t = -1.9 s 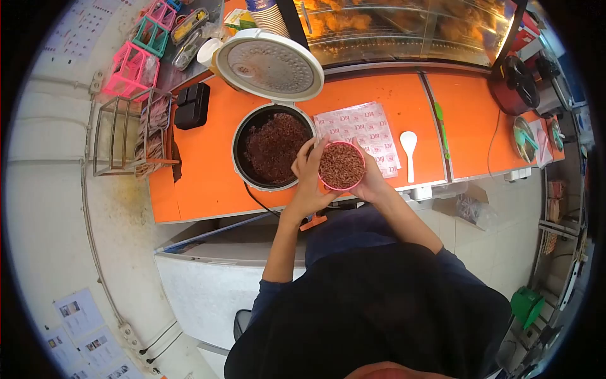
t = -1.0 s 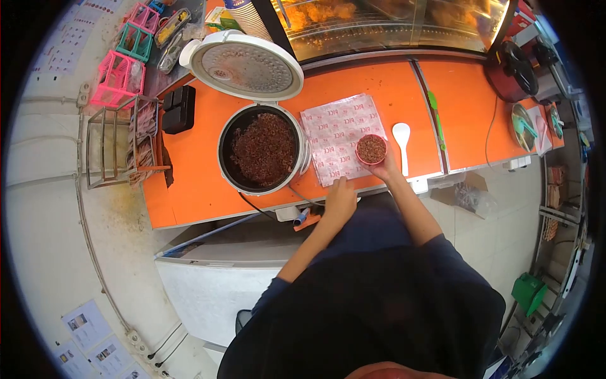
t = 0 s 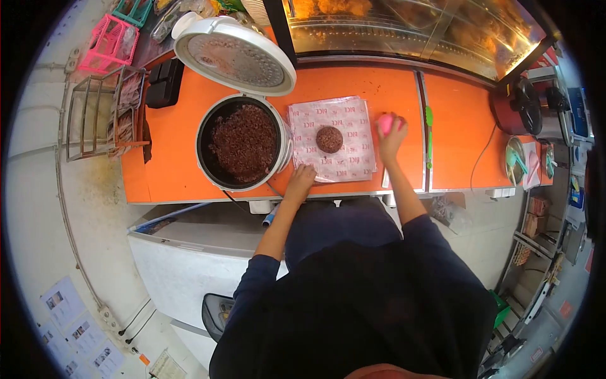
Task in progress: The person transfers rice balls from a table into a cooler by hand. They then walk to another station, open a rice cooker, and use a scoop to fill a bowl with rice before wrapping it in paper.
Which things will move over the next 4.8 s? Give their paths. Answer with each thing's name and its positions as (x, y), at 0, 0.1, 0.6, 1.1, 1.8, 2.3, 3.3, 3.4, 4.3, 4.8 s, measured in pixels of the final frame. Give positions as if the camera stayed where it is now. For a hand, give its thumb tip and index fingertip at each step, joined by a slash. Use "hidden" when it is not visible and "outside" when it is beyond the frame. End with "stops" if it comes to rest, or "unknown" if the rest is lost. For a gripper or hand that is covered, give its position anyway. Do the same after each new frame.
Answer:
pink-printed wrapping paper: (330, 139) (330, 139) (331, 139) (332, 139) (330, 144) (329, 146) (334, 159) stops
left hand: (312, 180)/(314, 172) (311, 180)/(314, 174) (313, 178)/(313, 176) (308, 181)/(313, 177) (325, 168)/(325, 153) (341, 178)/(336, 155) (318, 172)/(320, 162) (316, 169)/(320, 161) (320, 173)/(318, 164) (327, 177)/(320, 154)
right hand: (375, 122)/(391, 112) (382, 122)/(396, 110) (347, 179)/(347, 170) (367, 174)/(366, 174) (353, 138)/(356, 125) (328, 127)/(324, 121) (353, 164)/(350, 157) (354, 160)/(350, 155) (331, 148)/(338, 145) (324, 149)/(330, 141)

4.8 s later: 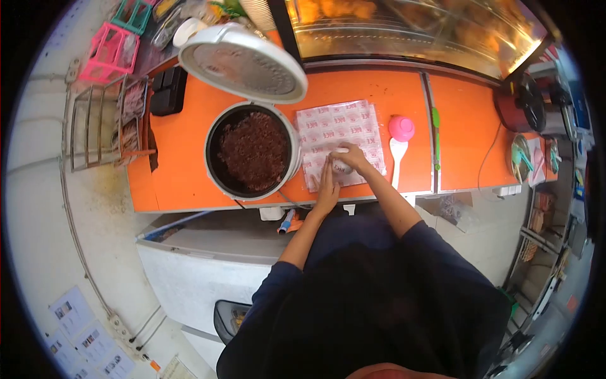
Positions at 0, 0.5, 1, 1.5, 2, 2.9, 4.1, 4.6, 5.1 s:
small pink bowl: (401, 128) (404, 127) (389, 146) (233, 220) (290, 209) (292, 203) (252, 158) (264, 162) (256, 160)
white rice paddle: (398, 157) (398, 157) (398, 157) (320, 137) (233, 144) (227, 142) hidden hidden hidden
pink-printed wrapping paper: (342, 163) (448, 176) (462, 172) stops
left hand: (337, 183)/(330, 160) (419, 159)/(426, 142) (408, 150)/(398, 126) (252, 238)/(218, 215) (293, 234)/(267, 200) (295, 223)/(263, 194) (240, 178)/(238, 159) (256, 182)/(253, 164) (253, 179)/(244, 161)
right hand: (333, 154)/(339, 145) (460, 163)/(453, 165) (419, 153)/(424, 153) (342, 150)/(334, 138) (238, 140)/(244, 139) (236, 142)/(240, 138) (263, 154)/(266, 148) (267, 157)/(272, 154) (251, 173)/(256, 167)

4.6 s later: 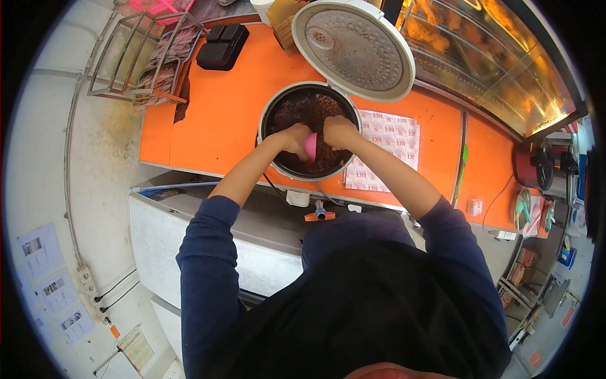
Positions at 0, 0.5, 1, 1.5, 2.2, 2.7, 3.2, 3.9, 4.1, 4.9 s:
small pink bowl: (311, 146) (304, 142) (310, 123) (306, 135) (307, 132) (309, 129) (314, 132) (308, 135) (301, 130) (301, 127)
white rice paddle: hidden hidden (323, 117) (325, 132) (319, 130) (343, 113) (321, 116) (319, 115) (312, 126) (316, 142)
molded red rice portion: hidden hidden (311, 114) (306, 125) (305, 124) (310, 125) (315, 130) (308, 131) (300, 128) (300, 125)
left hand: (305, 162)/(305, 143) (305, 157)/(298, 137) (317, 131)/(312, 115) (312, 142)/(308, 120) (318, 142)/(311, 119) (319, 150)/(299, 117) (317, 152)/(305, 115) (313, 157)/(301, 117) (315, 153)/(292, 114) (322, 150)/(292, 111)
right hand: (330, 139)/(333, 139) (315, 149)/(321, 145) (333, 142)/(335, 128) (350, 162)/(345, 142) (344, 165)/(341, 140) (366, 138)/(358, 128) (350, 138)/(341, 131) (340, 148)/(331, 138) (335, 148)/(328, 140) (346, 132)/(341, 121)

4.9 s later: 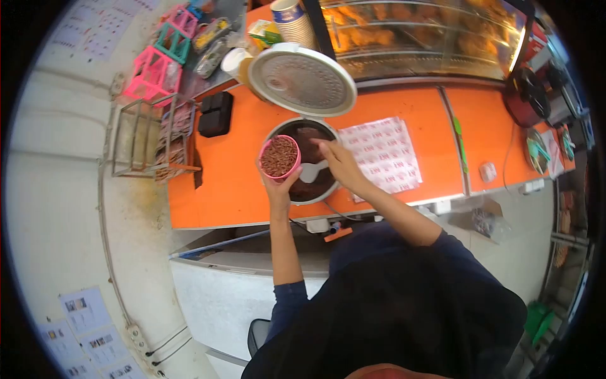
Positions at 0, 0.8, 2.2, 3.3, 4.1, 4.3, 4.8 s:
small pink bowl: (280, 157) (374, 156) (432, 144) stops
pink-printed wrapping paper: (381, 157) (381, 157) (382, 161) (379, 164) (382, 165) (382, 172) (383, 170)
molded red rice portion: (279, 156) hidden (389, 168) stops
left hand: (303, 169)/(271, 148) (372, 195)/(374, 180) (367, 200)/(369, 195) (375, 213)/(375, 201) (372, 205)/(376, 201) (364, 191)/(365, 189) (390, 197)/(390, 178)
right hand: (320, 148)/(315, 142) (372, 165)/(371, 147) (417, 191)/(416, 187) (405, 201)/(404, 194) (420, 194)/(420, 191) (418, 176)/(417, 177) (399, 155)/(397, 137)

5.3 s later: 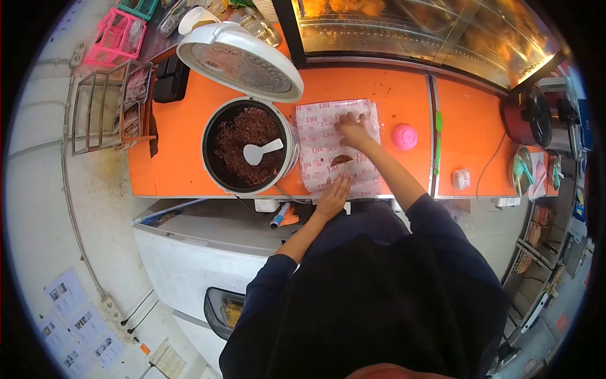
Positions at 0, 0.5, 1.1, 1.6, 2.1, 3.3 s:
pink-printed wrapping paper: (339, 159) (339, 171) (347, 174) (344, 168) (346, 172) (440, 195)
left hand: (344, 193)/(348, 175) (347, 196)/(346, 180) (334, 189)/(334, 178) (328, 175)/(327, 168) (331, 181)/(330, 175) (422, 224)/(429, 212)
right hand: (345, 140)/(340, 130) (349, 182)/(346, 177) (366, 179)/(363, 170) (363, 165)/(359, 161) (358, 173)/(358, 168) (453, 191)/(446, 191)

